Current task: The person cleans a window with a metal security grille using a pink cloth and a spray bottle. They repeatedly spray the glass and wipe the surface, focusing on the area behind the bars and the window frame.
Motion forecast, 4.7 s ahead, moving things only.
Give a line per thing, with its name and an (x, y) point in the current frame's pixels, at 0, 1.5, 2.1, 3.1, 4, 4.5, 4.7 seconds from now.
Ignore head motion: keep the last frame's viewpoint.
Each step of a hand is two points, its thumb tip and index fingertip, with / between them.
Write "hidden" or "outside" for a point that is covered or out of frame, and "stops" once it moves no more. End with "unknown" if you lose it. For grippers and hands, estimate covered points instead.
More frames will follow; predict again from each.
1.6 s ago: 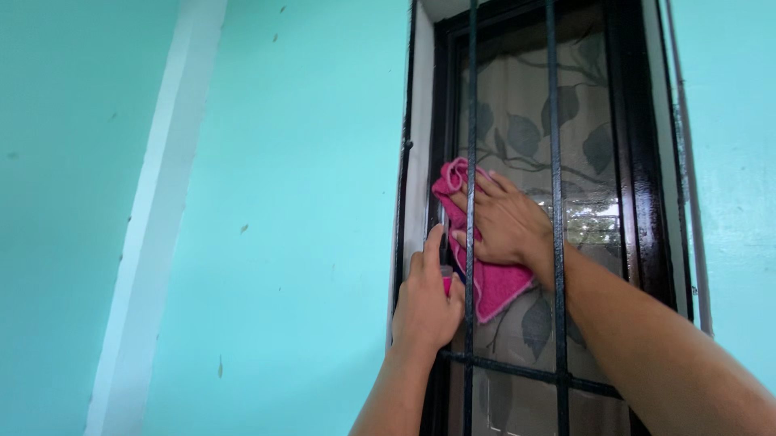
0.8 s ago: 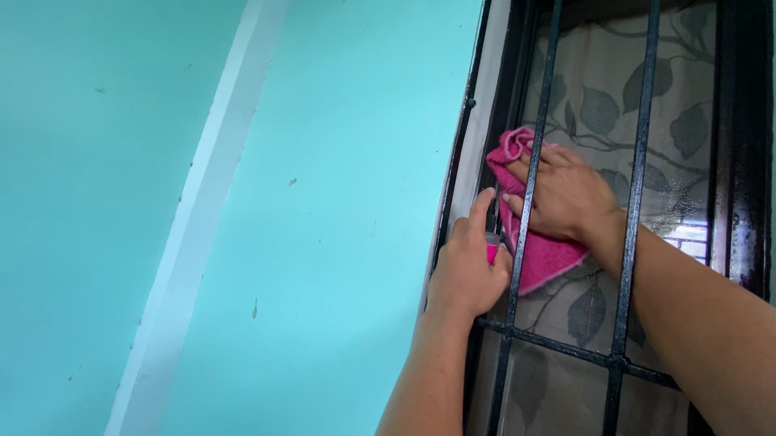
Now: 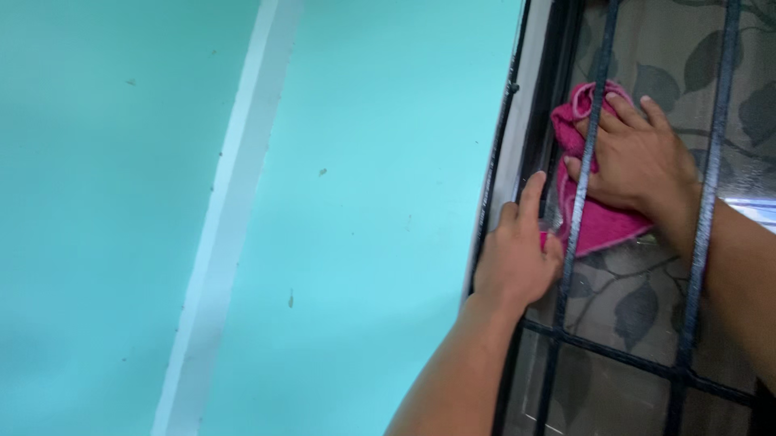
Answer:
pink cloth: (597, 176) (687, 218) (730, 202) (707, 185) (718, 178) (647, 254) (686, 193)
small spray bottle with pink label: (546, 239) (544, 215) (563, 209) (563, 211) (584, 214) (572, 206) (572, 207)
left hand: (552, 240)/(535, 168) (559, 213)/(528, 149) (588, 209)/(556, 150) (591, 206)/(558, 150) (601, 219)/(574, 165) (584, 197)/(546, 149) (582, 198)/(546, 149)
right hand: (569, 163)/(588, 115) (705, 192)/(711, 145) (695, 160)/(773, 100) (675, 155)/(746, 91) (690, 133)/(752, 81) (605, 225)/(619, 162) (650, 159)/(711, 103)

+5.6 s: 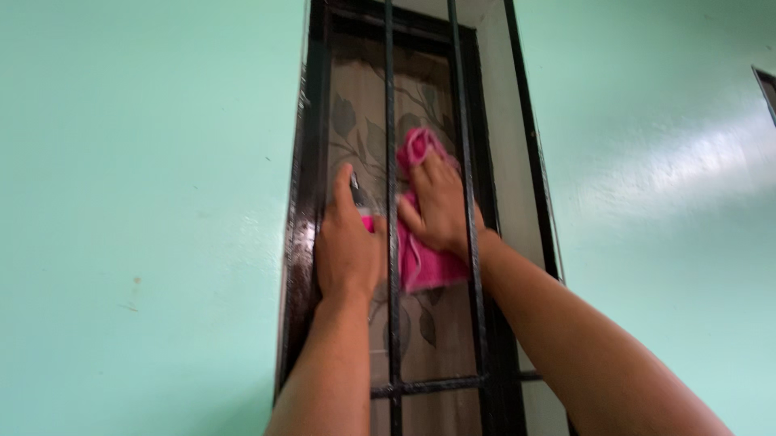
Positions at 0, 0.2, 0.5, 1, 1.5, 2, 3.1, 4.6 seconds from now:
pink cloth: (428, 218) (426, 214) (418, 227) (408, 227) (382, 228) (364, 226) (366, 190) (361, 190)
small spray bottle with pink label: (366, 223) (363, 223) (360, 224) (357, 229) (344, 220) (334, 214) (340, 221) (338, 214)
left hand: (376, 219)/(342, 166) (376, 216)/(341, 162) (373, 217)/(335, 167) (373, 221)/(332, 173) (362, 213)/(323, 156) (349, 211)/(316, 156) stops
right hand: (399, 198)/(417, 151) (394, 187)/(418, 144) (394, 200)/(416, 159) (379, 212)/(388, 165) (349, 210)/(341, 163) (341, 214)/(337, 163) (340, 178)/(329, 124) (341, 177)/(324, 127)

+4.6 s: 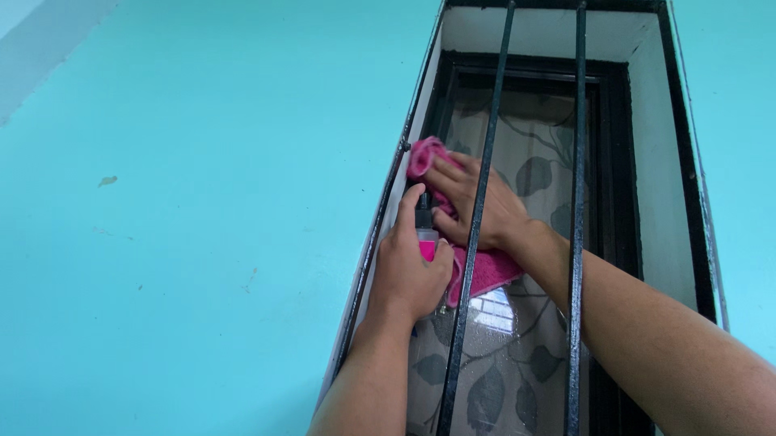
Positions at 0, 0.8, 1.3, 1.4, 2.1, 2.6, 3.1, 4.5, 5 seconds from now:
pink cloth: (461, 230) (498, 213) (477, 283) (505, 264) (549, 300) (539, 260) (546, 192) (548, 221) (537, 371)
small spray bottle with pink label: (427, 248) (430, 248) (420, 260) (419, 263) (421, 262) (426, 279) stops
left hand: (442, 247)/(415, 186) (446, 244)/(417, 179) (441, 248)/(408, 186) (439, 251)/(405, 190) (442, 250)/(408, 187) (450, 276)/(415, 209) (440, 270)/(410, 207) (449, 263)/(413, 201) (448, 269)/(412, 208)
right hand: (441, 215)/(430, 166) (479, 188)/(501, 149) (454, 254)/(457, 215) (484, 229)/(500, 186) (586, 234)/(550, 241) (541, 186)/(560, 202) (521, 208)/(536, 143) (514, 190)/(527, 220) (508, 334)/(523, 375)

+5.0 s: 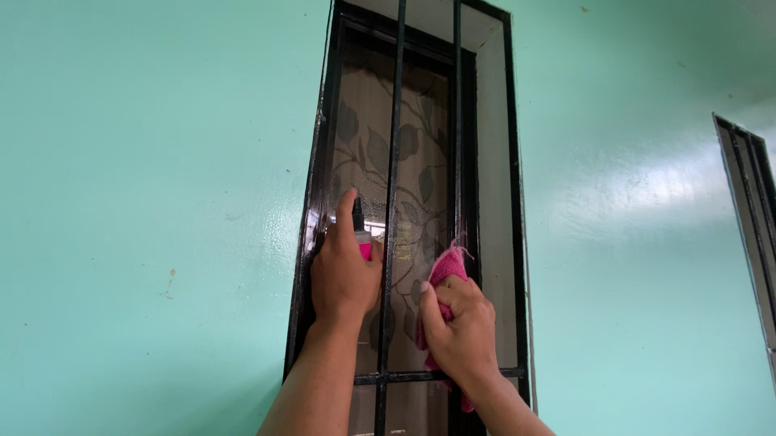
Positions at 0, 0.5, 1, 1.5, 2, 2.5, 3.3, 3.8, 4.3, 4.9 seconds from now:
pink cloth: (444, 309) (446, 245) (456, 252) (448, 304) (447, 229) (398, 230) (386, 232) (416, 232) (463, 237) (473, 267)
small spray bottle with pink label: (363, 248) (369, 250) (371, 255) (368, 252) (357, 258) (351, 260) (348, 256) (343, 257) (355, 263) (366, 256)
left hand: (378, 242)/(347, 191) (382, 246)/(354, 194) (385, 250)/(357, 193) (379, 251)/(355, 192) (373, 255)/(341, 201) (367, 254)/(333, 198) (365, 255)/(330, 198) (358, 254)/(325, 200) (370, 257)/(343, 195) (380, 253)/(347, 198)
right hand: (426, 288)/(434, 312) (442, 197)/(467, 179) (460, 186)/(450, 213) (452, 256)/(451, 286) (484, 173)/(479, 192) (388, 243)/(378, 206) (368, 251)/(356, 206) (406, 229)/(409, 196) (446, 216)/(466, 187) (454, 263)/(469, 220)

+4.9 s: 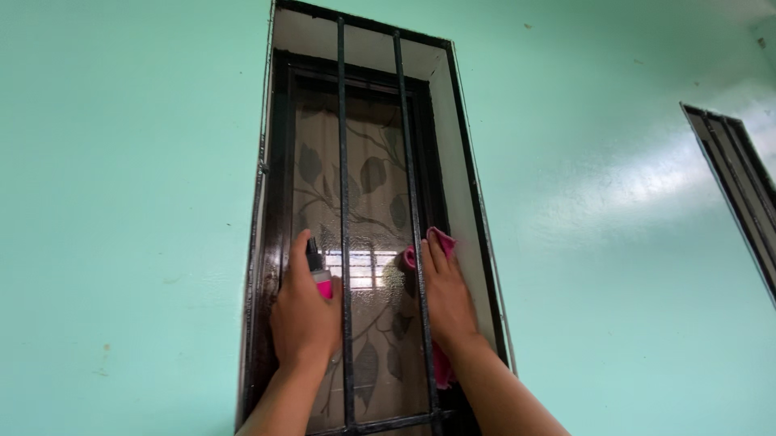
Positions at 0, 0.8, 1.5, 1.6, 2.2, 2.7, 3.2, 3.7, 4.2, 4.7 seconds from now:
pink cloth: (436, 285) (403, 217) (418, 338) (423, 347) (397, 283) (384, 289) (388, 288) (392, 191) (403, 208) (385, 300)
small spray bottle with pink label: (323, 287) (325, 291) (313, 249) (311, 244) (351, 175) (370, 152) (357, 165) (324, 194) (328, 200) (323, 206)
left hand: (336, 283)/(299, 233) (335, 299)/(307, 243) (327, 244)/(308, 188) (333, 237)/(310, 175) (373, 174)/(371, 100) (383, 157)/(386, 83) (375, 169)/(379, 92) (341, 195)/(324, 123) (338, 204)/(320, 131) (337, 207)/(308, 145)
right hand: (418, 283)/(428, 239) (421, 166)/(406, 170) (429, 268)/(408, 291) (429, 274)/(411, 296) (402, 211)/(385, 228) (395, 217)/(376, 231) (397, 211)/(383, 234) (402, 128)/(400, 120) (422, 136)/(397, 156) (402, 220)/(385, 247)

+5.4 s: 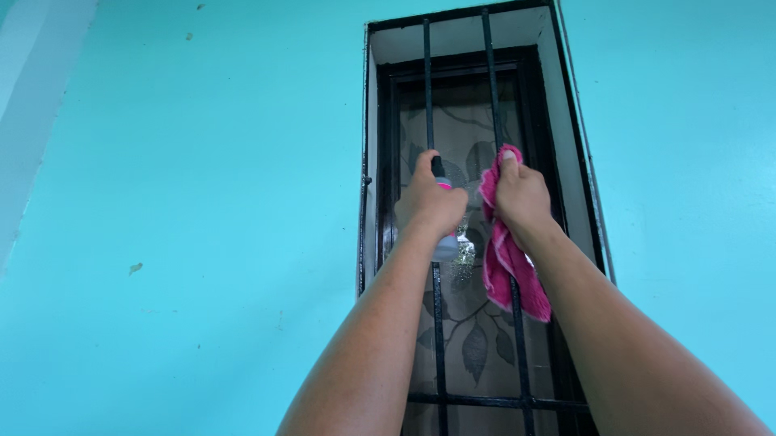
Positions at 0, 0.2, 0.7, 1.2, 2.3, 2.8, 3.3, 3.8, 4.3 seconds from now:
pink cloth: (506, 236) (510, 268) (500, 210) (498, 268) (494, 253) (501, 259) (431, 201) (433, 209) (438, 183)
small spray bottle with pink label: (444, 208) (446, 210) (442, 209) (438, 222) (442, 212) (442, 212) (386, 227) (409, 228) (404, 233)
left hand: (454, 198)/(432, 153) (457, 199)/(435, 153) (456, 202)/(436, 156) (459, 211)/(438, 166) (459, 202)/(432, 156) (456, 205)/(433, 157) (403, 215)/(380, 168) (427, 222)/(402, 167) (423, 227)/(397, 180)
right hand: (509, 153)/(492, 189) (510, 183)/(493, 219) (505, 138)/(495, 159) (502, 194)/(499, 210) (511, 169)/(488, 204) (517, 162)/(508, 205) (460, 134)/(470, 136) (437, 168)/(435, 172) (459, 146)/(438, 165)

